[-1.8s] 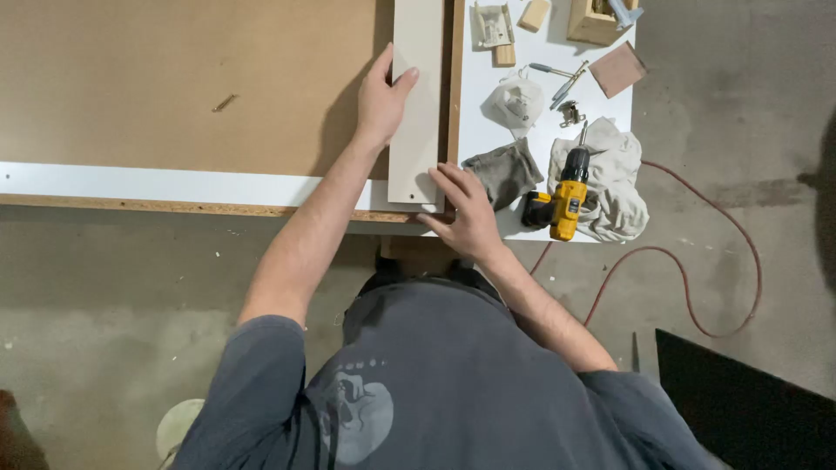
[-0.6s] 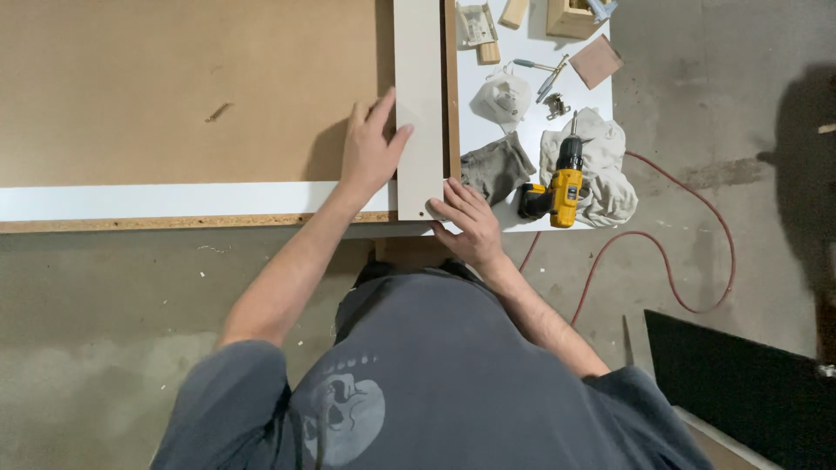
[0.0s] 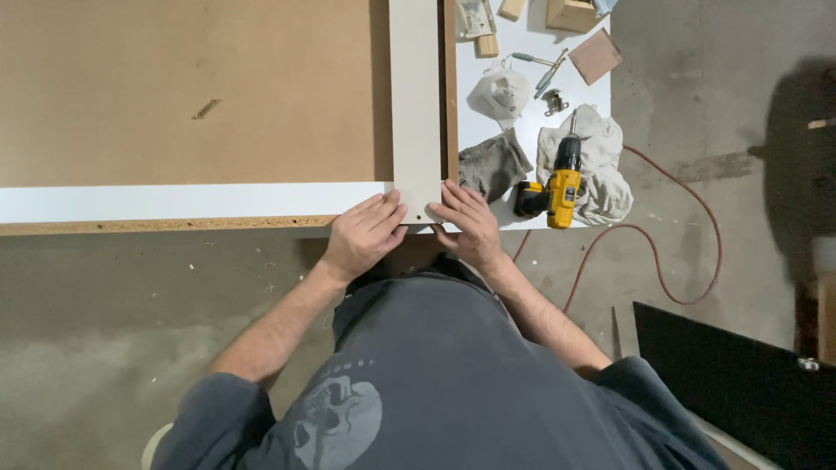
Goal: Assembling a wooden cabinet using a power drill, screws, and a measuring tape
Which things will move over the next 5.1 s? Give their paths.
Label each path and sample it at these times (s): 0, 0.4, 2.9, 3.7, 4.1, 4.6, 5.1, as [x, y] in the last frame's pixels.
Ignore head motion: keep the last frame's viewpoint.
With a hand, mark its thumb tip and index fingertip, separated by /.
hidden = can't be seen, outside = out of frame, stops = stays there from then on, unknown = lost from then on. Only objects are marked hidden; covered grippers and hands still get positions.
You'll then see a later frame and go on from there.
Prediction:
wide beige board with screw holes: [415, 104] [416, 100] [414, 83] stops
yellow and black cordless drill: [559, 192] [559, 192] [559, 192] [568, 162] [617, 204] [556, 255] [582, 252]
small brass screw: [210, 106] [210, 106] hidden [206, 97] [289, 139] [426, 207] [428, 239]
left hand: [407, 220]/[409, 206] [405, 218]/[408, 205] outside [205, 104]/[201, 106] [311, 143]/[301, 135] [408, 193]/[403, 180] [430, 232]/[428, 223]
right hand: [429, 218]/[430, 205] [432, 219]/[431, 205] [476, 235]/[477, 225] [530, 171]/[553, 164] [573, 190]/[571, 195] [530, 237]/[536, 240] [565, 277]/[559, 251]

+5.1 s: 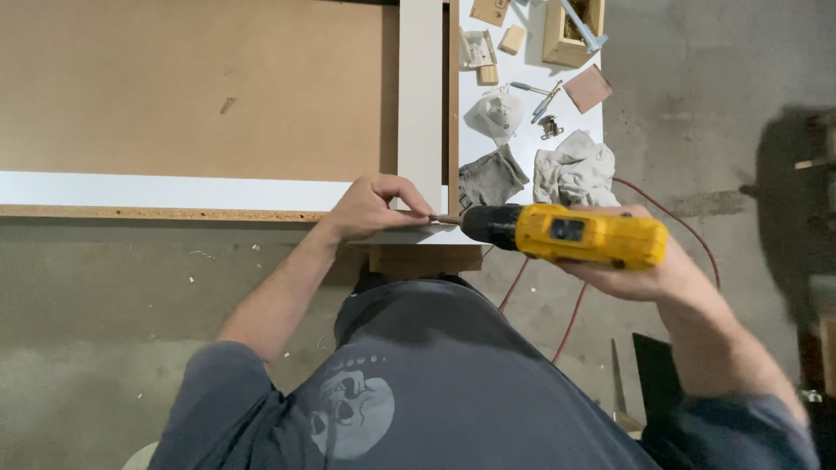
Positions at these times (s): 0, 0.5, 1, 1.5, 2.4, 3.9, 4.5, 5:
yellow and black cordless drill: [568, 234] [451, 179] [450, 187] [450, 204] [449, 203] [452, 214] [564, 201] [499, 247]
small brass screw: [426, 217] [419, 219] [413, 221] [406, 223] [398, 219] [401, 220] [415, 218] [415, 218]
small brass screw: [227, 104] [227, 104] [227, 104] [227, 104] [227, 104] [227, 104] [227, 104] [324, 125]
left hand: [428, 223]/[426, 215] [419, 219]/[425, 204] [418, 220]/[422, 206] [458, 165]/[460, 129] [456, 161]/[459, 125] [457, 161]/[460, 124] [277, 94]/[279, 76] [346, 151]/[349, 141]
right hand: [554, 263]/[548, 239] [461, 212]/[496, 202] [463, 217]/[489, 209] [476, 231]/[484, 214] [470, 226]/[474, 216] [485, 226]/[482, 211] [535, 220]/[551, 204] [475, 254]/[487, 259]

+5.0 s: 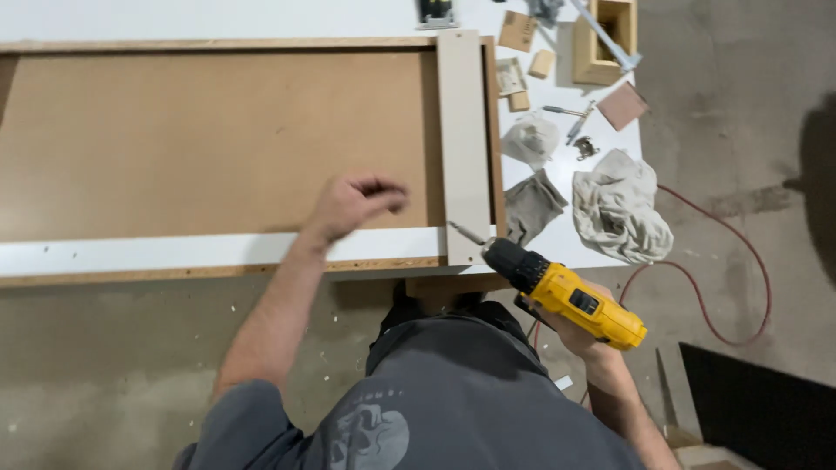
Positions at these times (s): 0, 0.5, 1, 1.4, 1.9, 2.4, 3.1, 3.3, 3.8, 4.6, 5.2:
yellow and black cordless drill: [564, 295] [626, 249] [611, 211] [547, 198] [522, 204] [564, 175] outside outside outside outside outside
small brass screw: [381, 177] [509, 197] [509, 176] [429, 145] [436, 137] [441, 130] [468, 23] [464, 25] [458, 39] stops
left hand: [403, 204]/[405, 193] [499, 204]/[504, 194] [499, 182]/[503, 174] [499, 160]/[510, 152] [479, 215]/[473, 190] [427, 141]/[443, 117] [464, 35]/[460, 36] [460, 38]/[460, 33] [454, 52]/[454, 32] [447, 62]/[436, 57] [446, 61]/[446, 55]
right hand: [535, 296]/[547, 300] [594, 256]/[607, 260] [587, 221]/[589, 205] [533, 196]/[536, 201] [507, 213]/[510, 182] [538, 197]/[543, 192] outside outside [497, 3]/outside [498, 4]/outside [507, 4]/outside

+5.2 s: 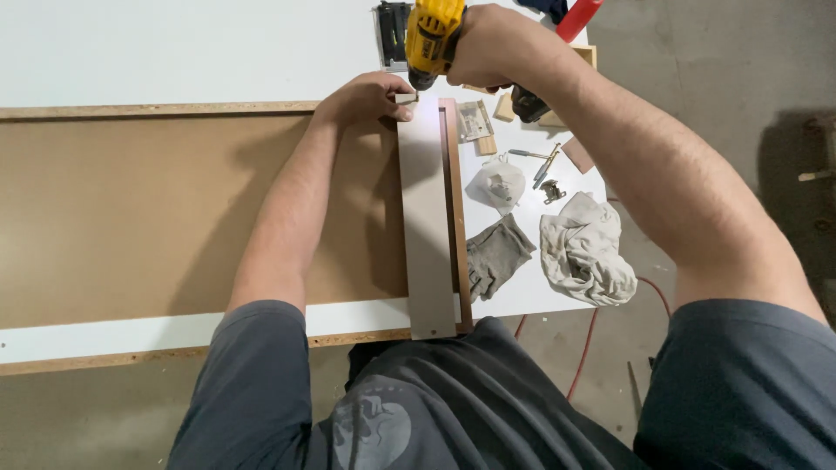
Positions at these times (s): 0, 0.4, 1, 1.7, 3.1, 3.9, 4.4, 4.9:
yellow and black cordless drill: [432, 37] [435, 38] [430, 40] [429, 39] [430, 37] [500, 54] [585, 335] [574, 304]
left hand: [407, 116]/[407, 110] [405, 114]/[408, 108] [407, 113]/[410, 103] [404, 111]/[407, 99] [411, 112]/[410, 98] [403, 102]/[402, 83] [352, 101]/[345, 102] [314, 262]/[309, 262]
right hand: [462, 76]/[460, 65] [468, 68]/[455, 62] [479, 65]/[464, 63] [478, 65]/[463, 63] [464, 68]/[459, 55] [477, 104]/[497, 82] [545, 305]/[545, 315] [527, 276]/[525, 273]

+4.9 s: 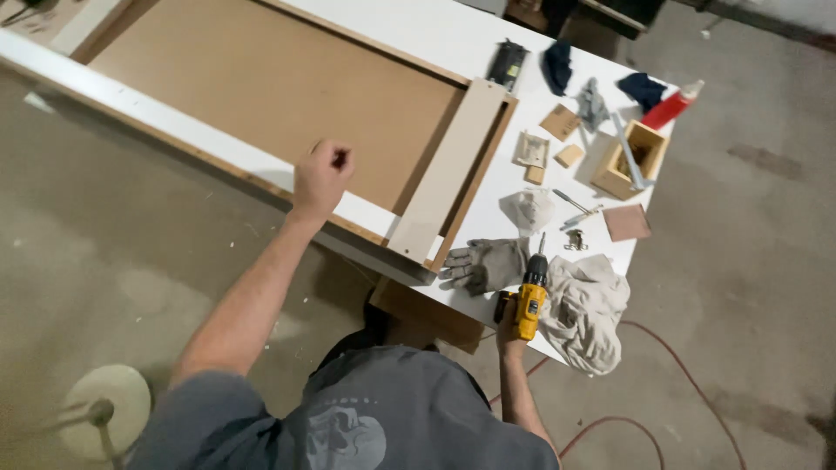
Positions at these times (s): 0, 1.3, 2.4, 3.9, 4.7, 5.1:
yellow and black cordless drill: [529, 303] [189, 289] hidden hidden hidden hidden
narrow beige wood strip: [86, 23] [86, 23] outside outside outside outside
left hand: [347, 154]/[343, 151] [48, 279]/[36, 262] outside outside outside outside
right hand: [511, 299]/[512, 297] outside/[12, 267] outside outside outside outside

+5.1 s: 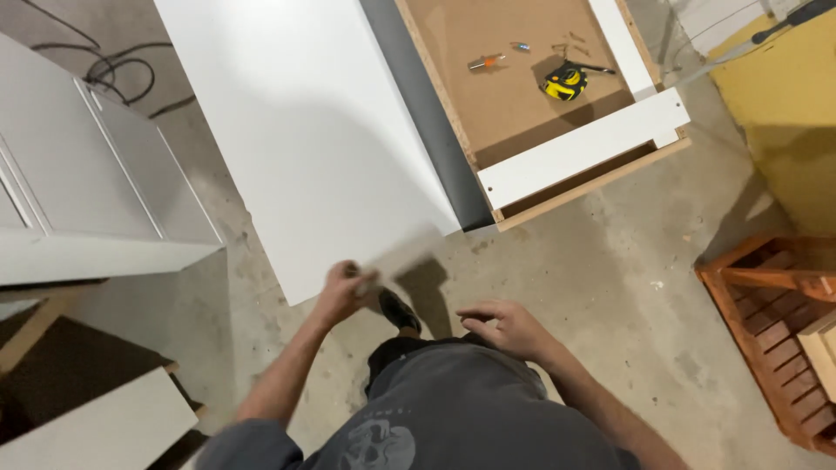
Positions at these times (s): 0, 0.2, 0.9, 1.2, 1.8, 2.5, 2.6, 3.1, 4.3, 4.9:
narrow beige wood strip: [385, 264] [297, 223] [309, 235] [309, 235] [309, 235] hidden hidden hidden hidden hidden
yellow and black tape measure: [564, 82] [564, 82] [564, 82] [564, 82] [561, 80] outside outside outside outside outside
left hand: [367, 288]/[372, 269] [321, 250]/[305, 237] [642, 231]/[640, 198] [825, 204]/[815, 152] [573, 96]/[544, 71] outside outside outside [655, 182]/[648, 190] [663, 182]/[662, 191]
right hand: [464, 318]/[455, 310] [454, 310]/[445, 303] [669, 271]/[639, 221] [741, 212]/[800, 153] [718, 44]/[724, 48] outside outside outside outside outside

